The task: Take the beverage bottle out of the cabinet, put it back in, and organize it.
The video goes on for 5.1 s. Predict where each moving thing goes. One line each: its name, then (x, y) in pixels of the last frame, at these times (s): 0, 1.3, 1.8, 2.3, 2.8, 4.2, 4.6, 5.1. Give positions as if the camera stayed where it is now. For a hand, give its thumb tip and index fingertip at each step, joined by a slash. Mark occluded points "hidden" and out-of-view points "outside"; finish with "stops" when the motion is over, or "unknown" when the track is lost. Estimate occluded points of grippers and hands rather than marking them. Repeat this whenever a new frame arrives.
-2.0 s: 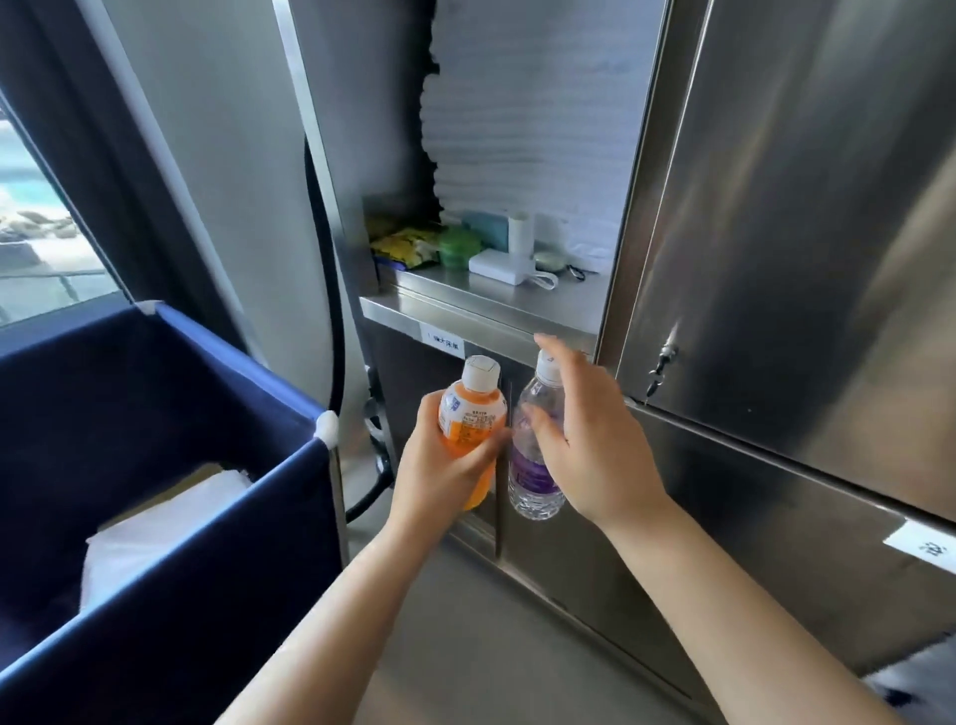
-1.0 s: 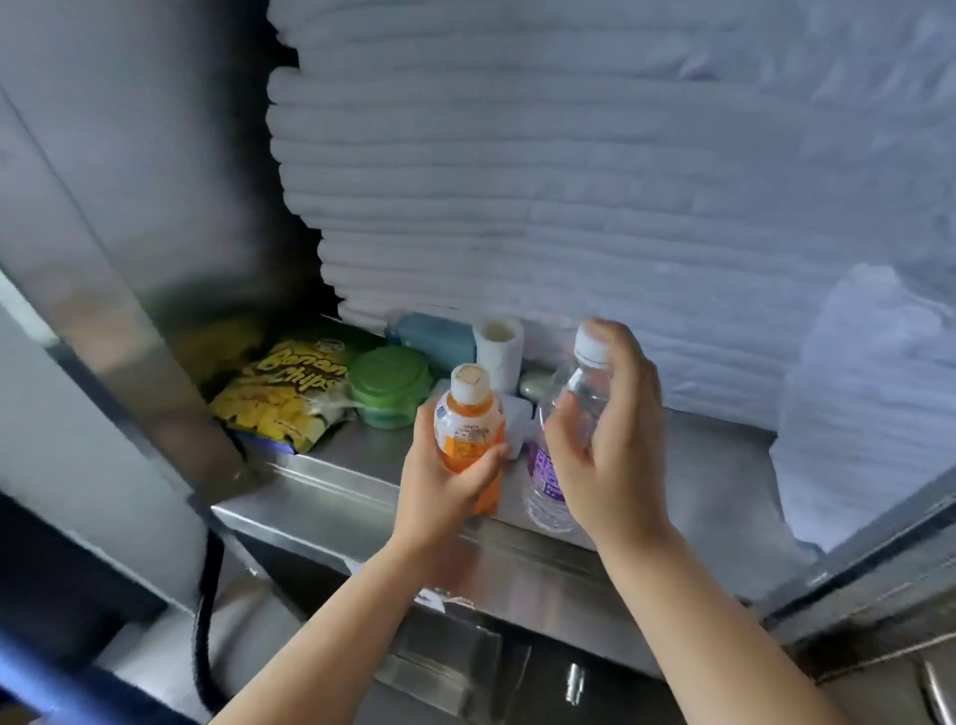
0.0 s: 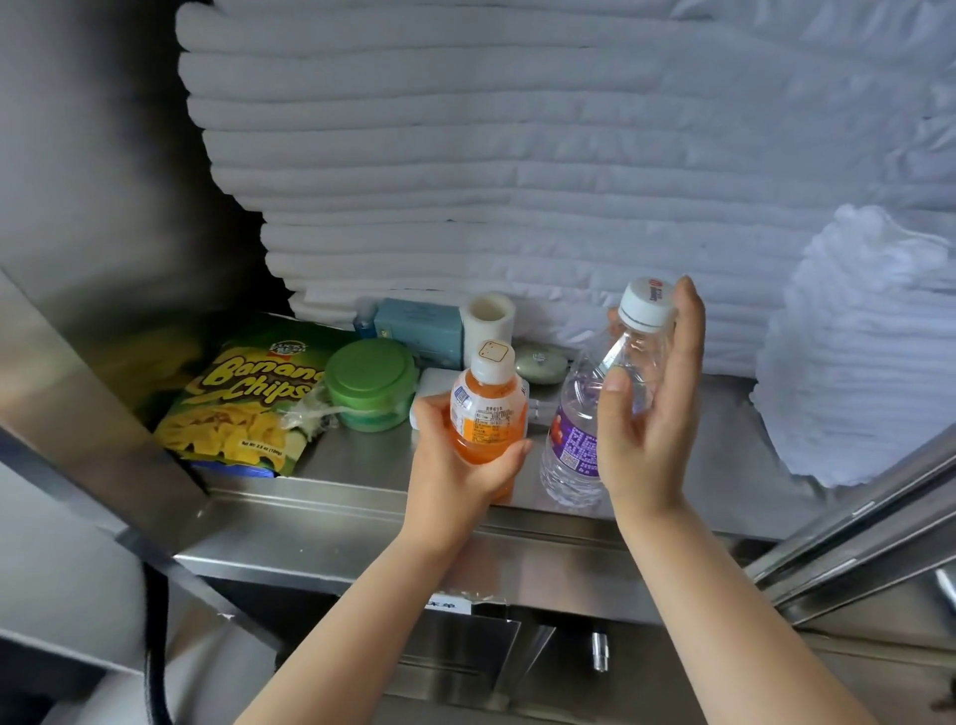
orange drink bottle: (487, 422) (479, 421) (489, 416) (490, 413) (490, 413) (414, 415) stops
clear water bottle with purple label: (600, 398) (602, 401) (604, 399) (600, 396) (591, 392) (518, 384) stops
left hand: (534, 447)/(472, 406) (516, 454)/(436, 347) (513, 406)/(486, 340) (516, 408)/(489, 340) (520, 409)/(490, 341) (444, 416)/(412, 339) stops
right hand: (623, 355)/(682, 285) (622, 352)/(684, 280) (568, 397)/(646, 344) (596, 405)/(646, 333) (557, 455)/(602, 398) (501, 472)/(524, 409) (467, 474)/(532, 400) (503, 478)/(527, 405)

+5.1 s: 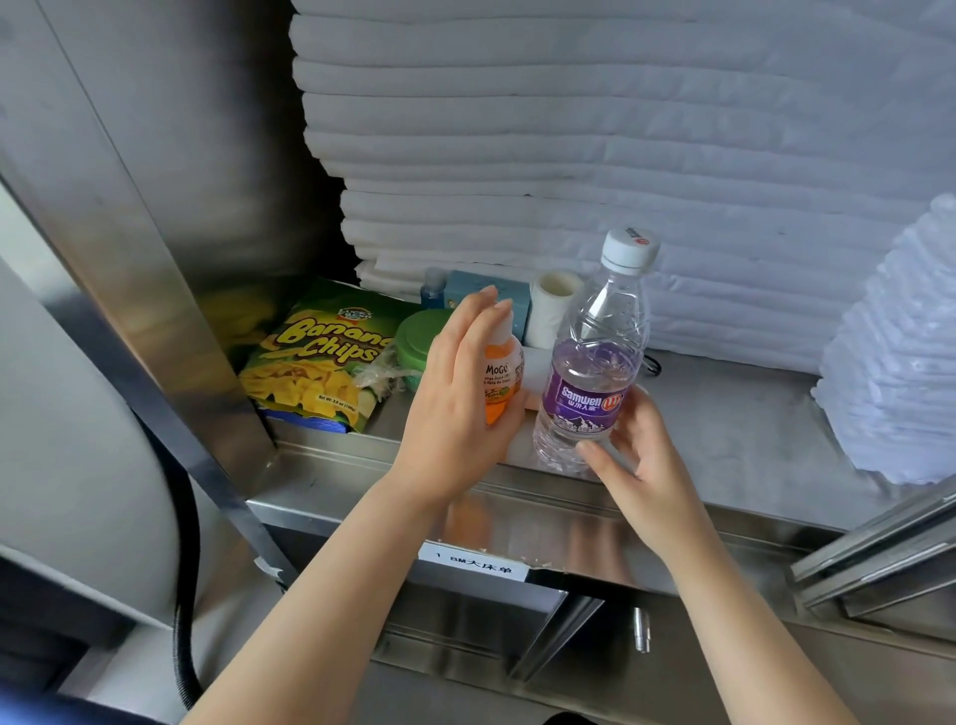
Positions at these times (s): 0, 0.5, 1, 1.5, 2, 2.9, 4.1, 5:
orange drink bottle: (497, 380) (497, 379) (498, 378) (500, 380) (500, 381) (435, 373) (394, 364) (398, 364)
clear water bottle with purple label: (593, 357) (591, 355) (595, 358) (594, 352) (591, 353) (518, 345) (467, 330) (473, 334)
left hand: (521, 380)/(502, 301) (520, 379)/(498, 301) (521, 381)/(502, 303) (518, 380)/(502, 301) (520, 382)/(504, 303) (458, 372)/(425, 291) (415, 431)/(356, 358) (484, 483)/(434, 404)
right hand: (576, 446)/(599, 378) (560, 448)/(611, 386) (551, 447)/(599, 381) (538, 438)/(586, 388) (574, 438)/(591, 380) (500, 444)/(530, 376) (472, 436)/(495, 387) (560, 522)/(570, 472)

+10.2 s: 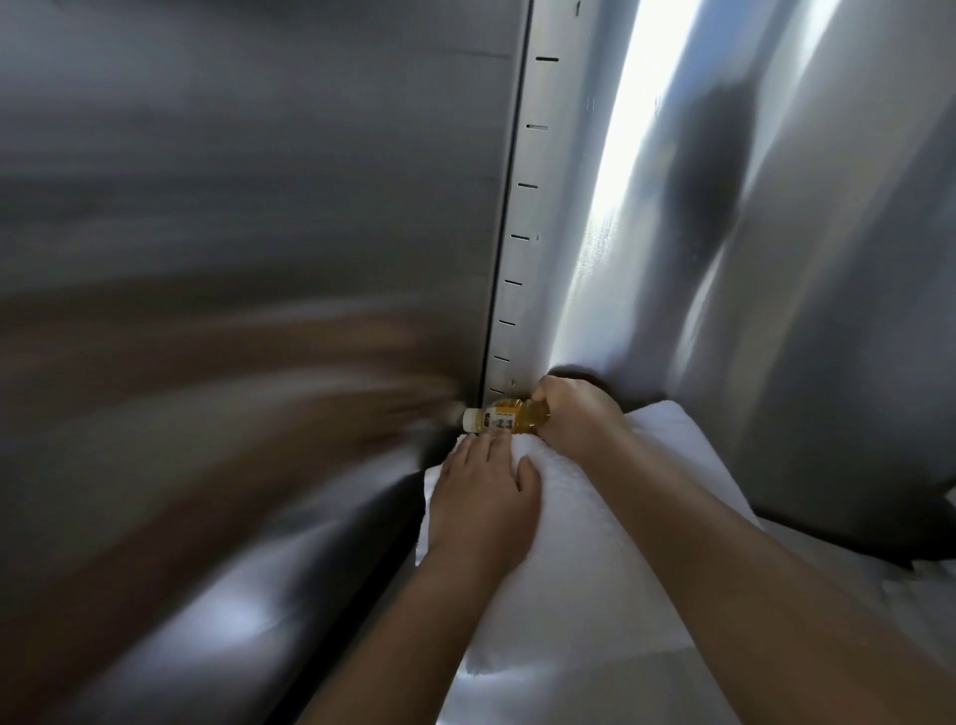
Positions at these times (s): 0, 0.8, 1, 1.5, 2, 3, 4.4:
yellow drink bottle: (520, 417) (517, 387) (511, 390) (529, 391) (519, 392) (566, 450) hidden
left hand: (518, 450)/(505, 417) (539, 438)/(495, 388) (534, 439)/(491, 388) (543, 448)/(496, 378) (540, 450)/(482, 378) (595, 491)/(516, 385) unknown
right hand: (541, 413)/(540, 395) (535, 389)/(526, 365) (532, 397)/(522, 365) (519, 415)/(544, 339) (517, 415)/(537, 341) (528, 452)/(571, 380) unknown

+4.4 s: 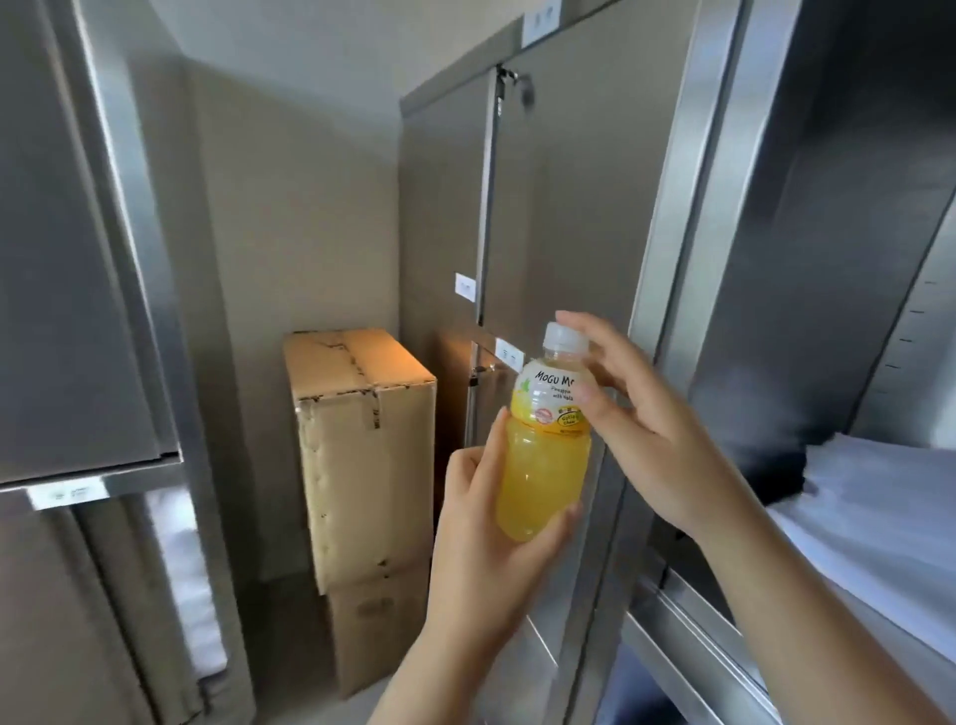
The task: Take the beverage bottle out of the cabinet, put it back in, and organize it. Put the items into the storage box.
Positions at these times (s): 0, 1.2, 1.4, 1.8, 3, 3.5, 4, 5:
yellow drink bottle: (547, 433) outside outside outside outside outside outside hidden

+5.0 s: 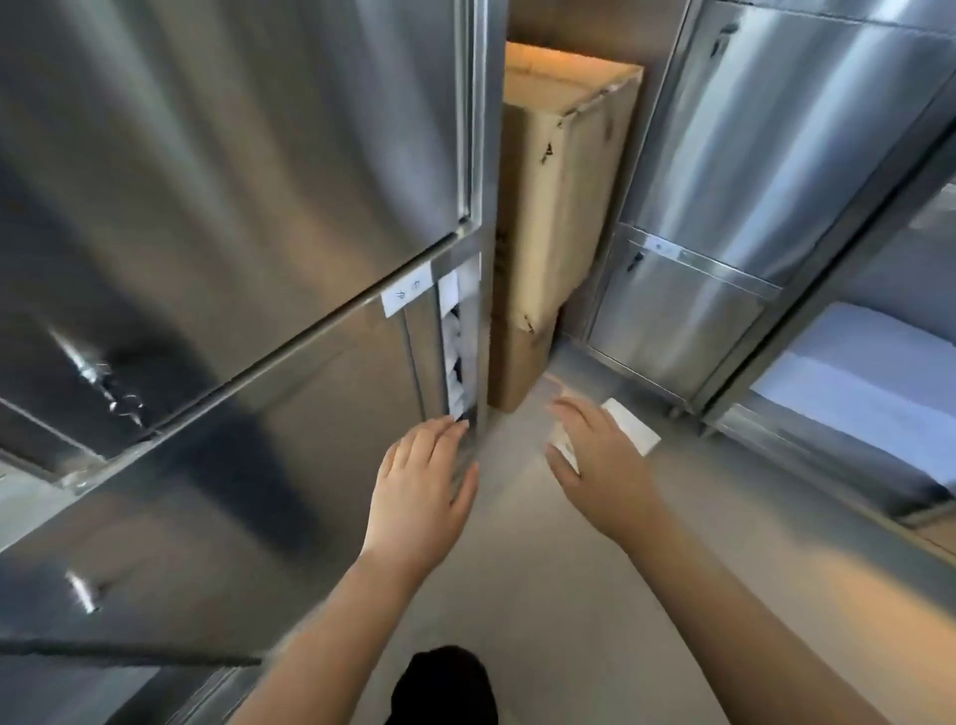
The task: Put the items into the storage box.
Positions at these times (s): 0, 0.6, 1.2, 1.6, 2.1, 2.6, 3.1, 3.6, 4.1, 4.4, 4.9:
white cardboard storage box: (609, 435) (609, 435) (609, 435) (609, 435) (608, 439) (615, 423) (673, 303) (747, 227) (745, 318) (638, 446) outside
left hand: (471, 470)/(460, 429) (621, 376)/(615, 355) (599, 442)/(602, 421) (583, 470)/(588, 453) (573, 468)/(574, 468) (600, 437)/(597, 439) (661, 314)/(650, 316) (793, 238)/(765, 239) (860, 332)/(798, 329) (766, 529)/(686, 519) outside
right hand: (546, 444)/(548, 408) (671, 387)/(683, 366) (633, 444)/(642, 428) (601, 487)/(605, 468) (600, 492)/(601, 493) (622, 454)/(628, 461) (690, 332)/(696, 345) (833, 259)/(824, 268) (911, 350)/(948, 335) (826, 482)/(833, 434) outside

